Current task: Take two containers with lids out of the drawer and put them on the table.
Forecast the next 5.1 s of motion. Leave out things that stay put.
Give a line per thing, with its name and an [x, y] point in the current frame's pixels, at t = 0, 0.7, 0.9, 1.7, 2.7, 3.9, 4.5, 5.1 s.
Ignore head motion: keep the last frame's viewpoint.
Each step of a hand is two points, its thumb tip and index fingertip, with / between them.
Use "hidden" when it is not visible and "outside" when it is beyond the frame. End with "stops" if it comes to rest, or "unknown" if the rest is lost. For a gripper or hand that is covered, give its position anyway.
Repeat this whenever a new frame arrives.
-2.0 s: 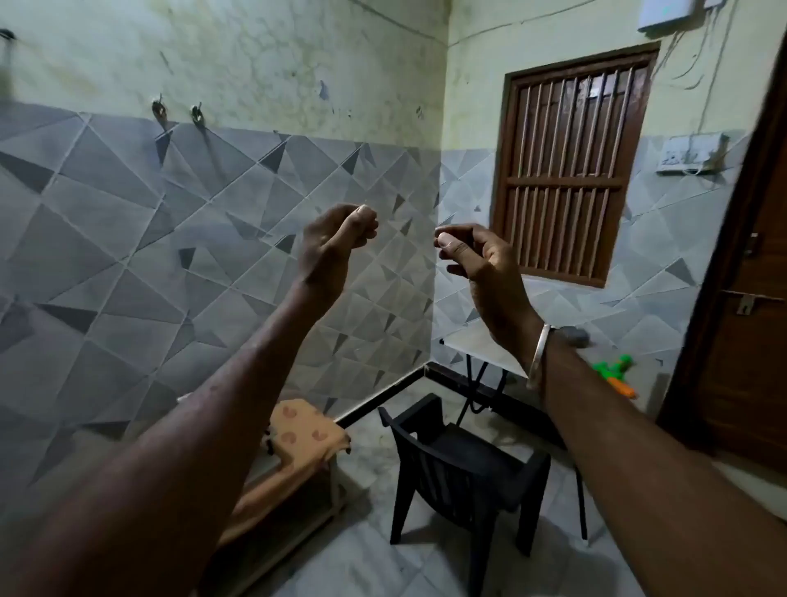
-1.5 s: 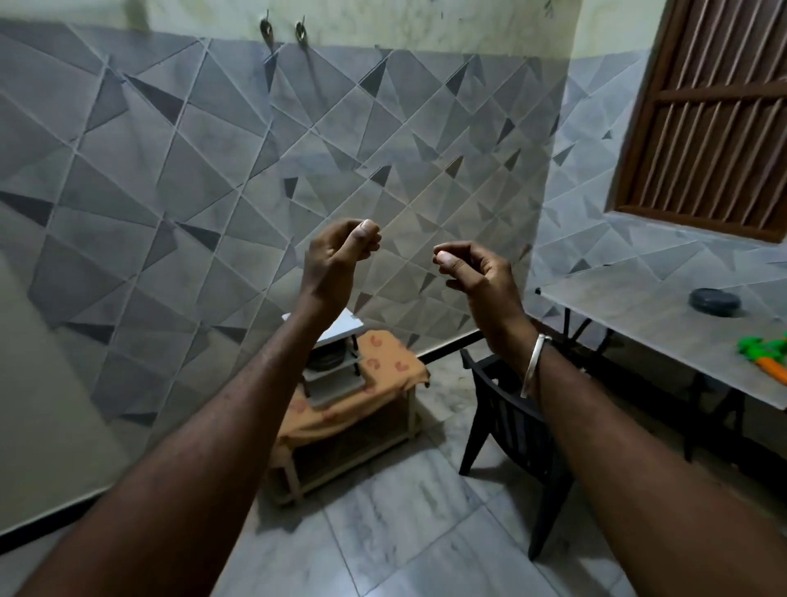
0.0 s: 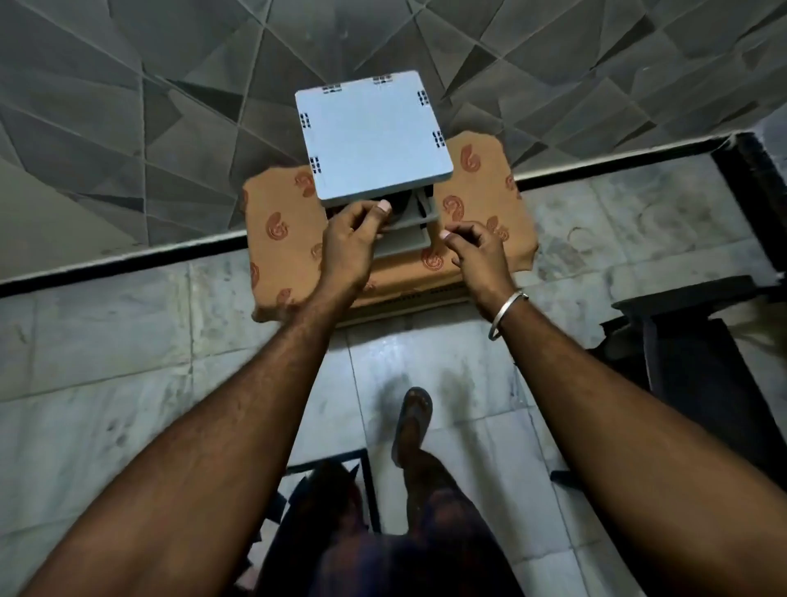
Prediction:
large round container with grey lid: [373, 206] [373, 206] [375, 212] [378, 216] [569, 270] hidden hidden outside
small black screwdriver: hidden [421, 204] [420, 202] [426, 219] [686, 371] hidden hidden outside
left hand: [386, 203]/[391, 216] [368, 213]/[369, 225] [362, 203]/[353, 213] [367, 219]/[357, 229] [532, 314]/[523, 317] unknown
right hand: [444, 237]/[444, 232] [425, 214]/[430, 208] [423, 209]/[429, 205] [427, 229]/[434, 230] [672, 377]/[676, 386] unknown

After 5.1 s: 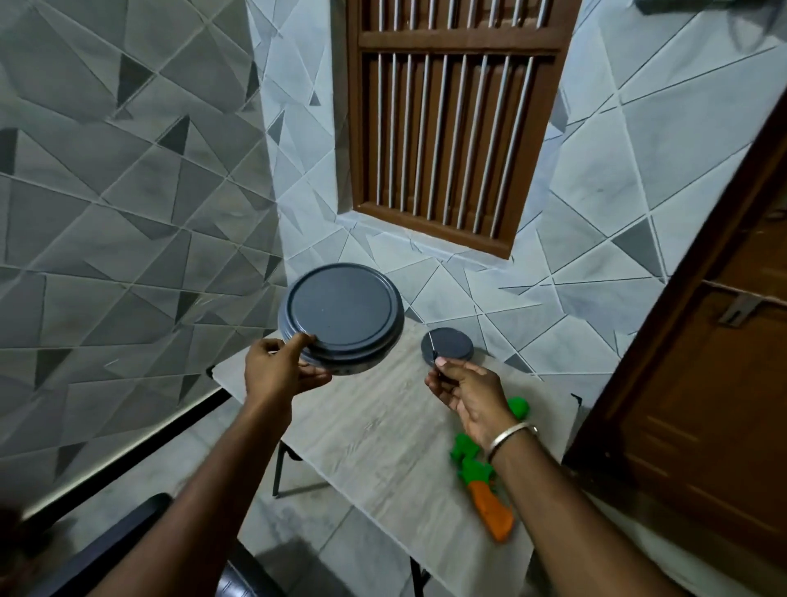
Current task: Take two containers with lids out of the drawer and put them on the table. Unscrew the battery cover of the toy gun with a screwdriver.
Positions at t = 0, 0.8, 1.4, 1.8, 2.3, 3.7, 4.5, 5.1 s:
large round container with grey lid: [342, 315] [354, 296] [355, 309] [360, 321] stops
small black screwdriver: [435, 354] [420, 327] [393, 333] [394, 345] [387, 342] hidden hidden hidden
left hand: [313, 336]/[294, 339] [339, 302]/[323, 308] [344, 311]/[334, 317] [347, 323]/[341, 331] [348, 318]/[337, 314] [394, 351]/[394, 347] [368, 374]/[366, 367] [384, 364]/[382, 361]
right hand: [435, 364]/[434, 362] [417, 326]/[418, 326] [392, 341]/[391, 338] [392, 351]/[391, 349] [391, 351]/[391, 352] [404, 369]/[407, 365] [374, 405]/[371, 403] [402, 421]/[405, 418]

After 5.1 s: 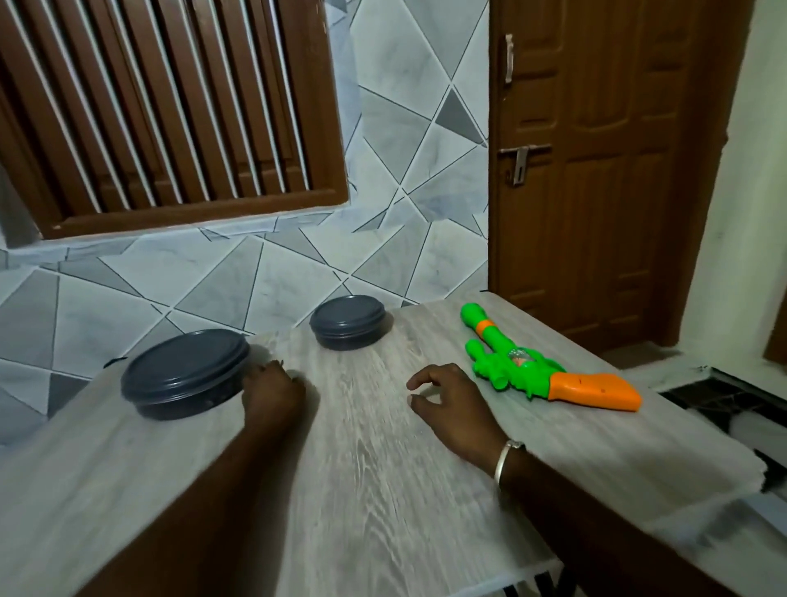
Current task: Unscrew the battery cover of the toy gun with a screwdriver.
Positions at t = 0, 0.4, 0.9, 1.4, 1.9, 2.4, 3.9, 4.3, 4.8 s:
small black screwdriver: hidden [292, 370] [388, 348] [472, 357] [465, 372] [458, 356] [319, 363] [344, 384] [346, 382]
green and orange toy gun: [520, 362] [520, 362] [520, 362] [520, 362] [515, 360] [472, 338] [404, 320] [411, 333] [410, 333]
left hand: [292, 377]/[281, 380] [283, 381]/[270, 388] [383, 357]/[384, 363] [464, 376]/[465, 375] [456, 378]/[464, 378] [451, 361]/[453, 361] [305, 364]/[306, 354] [338, 379]/[339, 372] [341, 381]/[342, 373]
right hand: [411, 396]/[411, 387] [419, 404]/[419, 396] [465, 372]/[461, 362] [572, 395]/[596, 363] [564, 411]/[573, 380] [497, 396]/[520, 368] [366, 360]/[347, 366] [374, 366]/[350, 375] [373, 366]/[352, 376]

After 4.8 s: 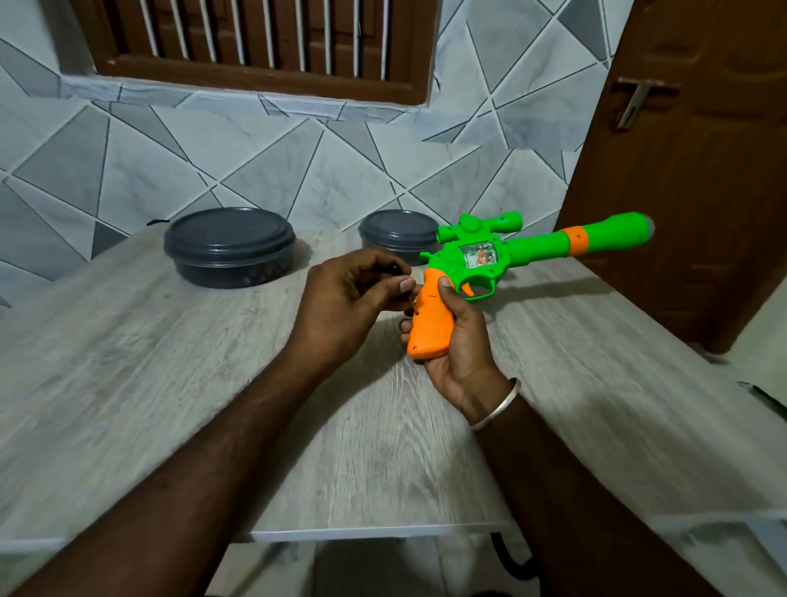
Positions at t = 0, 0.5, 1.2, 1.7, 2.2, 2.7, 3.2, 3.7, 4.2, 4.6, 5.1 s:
left hand: [403, 283]/[405, 275] [414, 284]/[416, 261] [413, 283]/[418, 254] [415, 281]/[420, 244] [414, 283]/[425, 236] [410, 283]/[420, 257] [415, 280]/[418, 253] [414, 280]/[421, 244] [411, 277]/[419, 243] [412, 282]/[421, 239] [412, 286]/[424, 246]
right hand: [436, 279]/[408, 285] [438, 281]/[418, 289] [430, 282]/[412, 285] [429, 281]/[410, 283] [428, 283]/[406, 284] [427, 287]/[406, 287] [424, 286]/[405, 287] [419, 295]/[404, 293] stops

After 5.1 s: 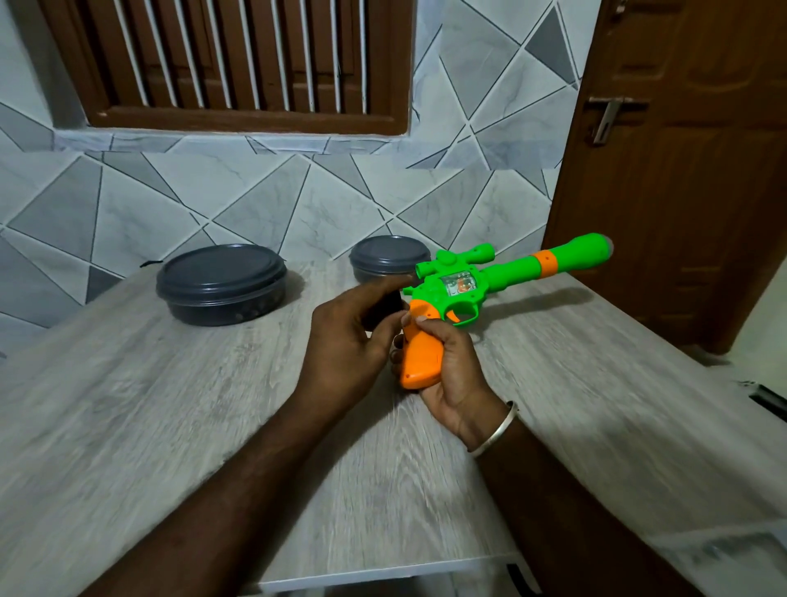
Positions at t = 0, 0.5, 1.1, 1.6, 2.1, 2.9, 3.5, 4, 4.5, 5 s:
small black screwdriver: hidden [399, 307] hidden hidden hidden hidden [372, 321] [362, 339] [352, 359] [352, 359]
green and orange toy gun: [460, 284] [460, 286] [455, 285] [454, 285] [455, 286] [454, 286] [460, 288] [462, 289] [450, 242] [378, 271]
orange battery cover: [421, 347] [420, 347] [419, 348] [418, 349] [418, 350] [419, 349] [419, 346] [422, 346] [425, 328] [432, 331]
left hand: [401, 314]/[410, 274] [403, 311]/[402, 269] [405, 307]/[410, 267] [403, 298]/[402, 267] [403, 306]/[406, 264] [406, 307]/[407, 272] [370, 319]/[371, 314] [358, 338]/[368, 333] [393, 312]/[421, 318] [427, 318]/[444, 315]
right hand: [412, 320]/[400, 318] [412, 320]/[400, 317] [409, 321]/[396, 310] [409, 322]/[393, 324] [409, 322]/[395, 316] [410, 322]/[396, 319] [412, 321]/[396, 324] [415, 322]/[398, 325] [431, 283]/[413, 312] [411, 312]/[421, 311]

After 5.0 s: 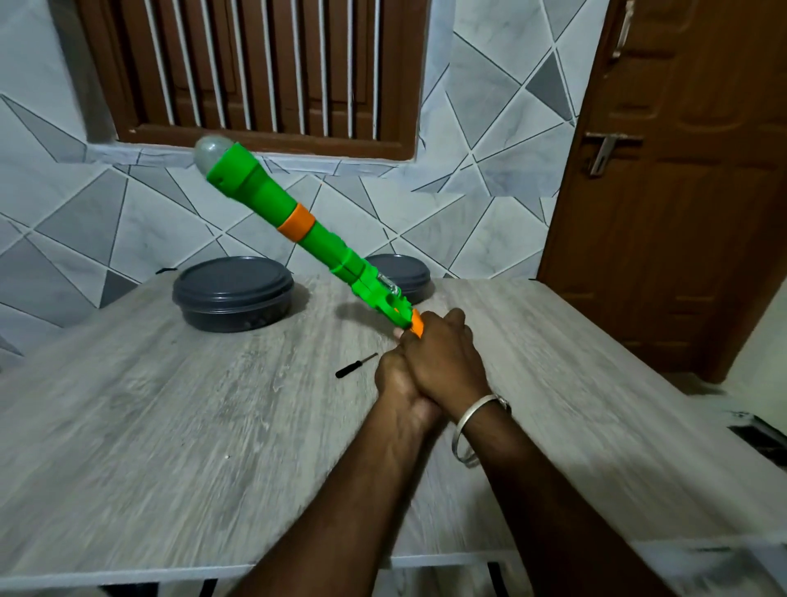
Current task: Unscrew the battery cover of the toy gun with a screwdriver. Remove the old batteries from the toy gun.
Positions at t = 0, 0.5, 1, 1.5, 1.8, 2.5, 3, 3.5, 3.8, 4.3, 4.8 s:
green and orange toy gun: [379, 289] [427, 269] [450, 285] [464, 294] [472, 299] [491, 302] [497, 307] [508, 318] [506, 316] [498, 314] [497, 310]
orange battery cover: [426, 347] [433, 350] [440, 353] [446, 356] [449, 356] [458, 354] [451, 350] [415, 325] [425, 342] [420, 352] [420, 352]
left hand: [422, 335]/[436, 333] [422, 344]/[435, 354] [398, 335]/[408, 328] [398, 343]/[409, 335] [389, 335]/[402, 325] [471, 346]/[443, 342] [469, 350]/[446, 340] [411, 321]/[403, 315] [423, 347]/[420, 346] [402, 354]/[414, 355] [358, 377]/[334, 366]
right hand: [407, 328]/[416, 328] [421, 310]/[417, 329] [437, 319]/[423, 336] [445, 323]/[421, 338] [451, 326]/[425, 341] [467, 325]/[437, 322] [470, 327]/[439, 328] [475, 327]/[449, 333] [474, 328]/[446, 334] [469, 326]/[440, 337] [467, 324]/[441, 338]

